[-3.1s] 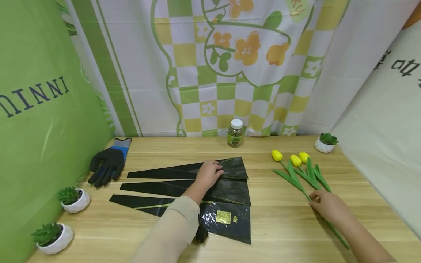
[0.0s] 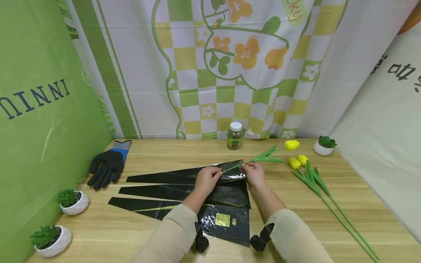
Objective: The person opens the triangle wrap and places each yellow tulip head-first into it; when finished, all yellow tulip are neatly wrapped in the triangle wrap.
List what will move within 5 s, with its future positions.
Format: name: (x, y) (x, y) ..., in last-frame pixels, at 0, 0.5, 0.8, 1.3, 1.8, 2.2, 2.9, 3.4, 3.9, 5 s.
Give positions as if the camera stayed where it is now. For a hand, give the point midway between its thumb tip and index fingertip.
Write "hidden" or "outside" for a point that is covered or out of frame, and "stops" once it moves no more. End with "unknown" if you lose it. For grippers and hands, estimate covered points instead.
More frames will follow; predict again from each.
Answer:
yellow tulip: (255, 159) (253, 160) (253, 160) (252, 160) (254, 161) (248, 163) (234, 167) (234, 168) (234, 168) (228, 168)
right hand: (245, 164) (244, 164) (252, 161) (271, 152) (278, 150) (271, 154) (255, 160) (264, 157) (271, 155) (256, 162)

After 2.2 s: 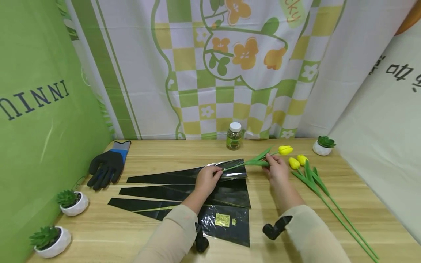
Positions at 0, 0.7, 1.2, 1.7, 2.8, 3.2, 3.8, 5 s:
yellow tulip: (247, 163) (235, 168) (234, 169) (234, 169) (229, 169) stops
right hand: (271, 154) (255, 161) (264, 157) (271, 156) (255, 162) (251, 165) (246, 166) (257, 170)

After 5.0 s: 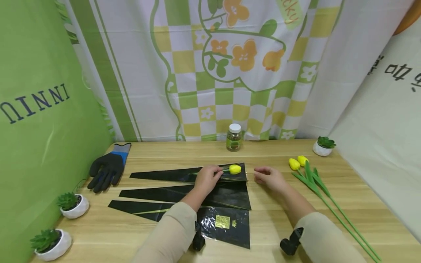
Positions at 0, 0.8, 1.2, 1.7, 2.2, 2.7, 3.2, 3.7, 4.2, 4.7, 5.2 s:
yellow tulip: (224, 170) (221, 165) (221, 163) (206, 168) stops
yellow tulip: (327, 192) (327, 192) (327, 192) (327, 192) (327, 192) (327, 192) (331, 196) (339, 196) (335, 176) (311, 171) (293, 172)
left hand: (227, 171) (224, 168) (221, 167) (222, 164) (230, 177) (234, 189) (234, 191) (233, 190) (233, 185) stops
right hand: (257, 171) (300, 188) (318, 191) (332, 192) (337, 196) (333, 199) (337, 199) (342, 194) (333, 177) (304, 170) (289, 170)

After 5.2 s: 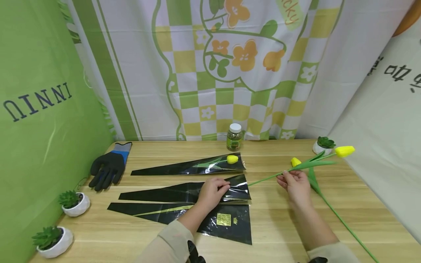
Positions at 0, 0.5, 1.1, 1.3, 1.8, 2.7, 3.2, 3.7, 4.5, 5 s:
yellow tulip: (293, 169) (297, 168) (270, 174) (263, 175) (255, 177) (254, 178) (255, 178) (251, 180) (238, 182) (238, 182)
right hand: (289, 170) (292, 168) (265, 176) (258, 178) (250, 180) (267, 172) (282, 167) (279, 171) (259, 176) (265, 173)

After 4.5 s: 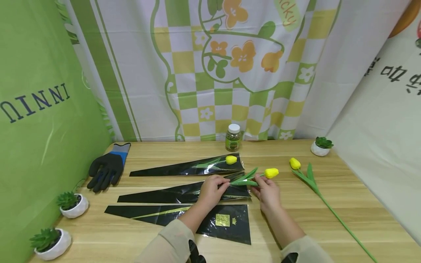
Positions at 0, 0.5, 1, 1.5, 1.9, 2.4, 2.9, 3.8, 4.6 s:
yellow tulip: (237, 183) (237, 182) (237, 182) (235, 186) (231, 188) (230, 186) (227, 186) (222, 186) (219, 178)
black triangular flower wrap: (192, 193) (192, 192) (192, 192) (192, 192) (192, 192) (193, 191) (193, 191) (193, 189) (191, 182)
right hand: (258, 176) (264, 173) (275, 171) (273, 175) (261, 181) (251, 184) (245, 185) (263, 182) (299, 189)

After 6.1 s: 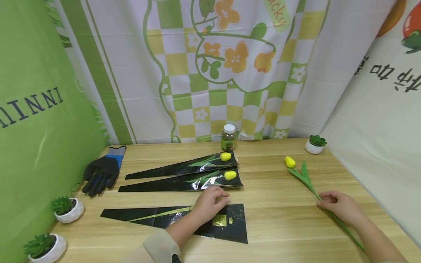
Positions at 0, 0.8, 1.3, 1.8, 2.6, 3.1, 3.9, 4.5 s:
yellow tulip: (316, 195) (314, 195) (298, 187) (287, 184) (285, 180) (269, 187) (256, 189) (261, 189)
left hand: (233, 197) (236, 209) (236, 207) (235, 201) stops
right hand: (319, 197) (315, 194) (296, 188) (287, 184) (280, 183) (263, 189) (253, 192) (266, 184)

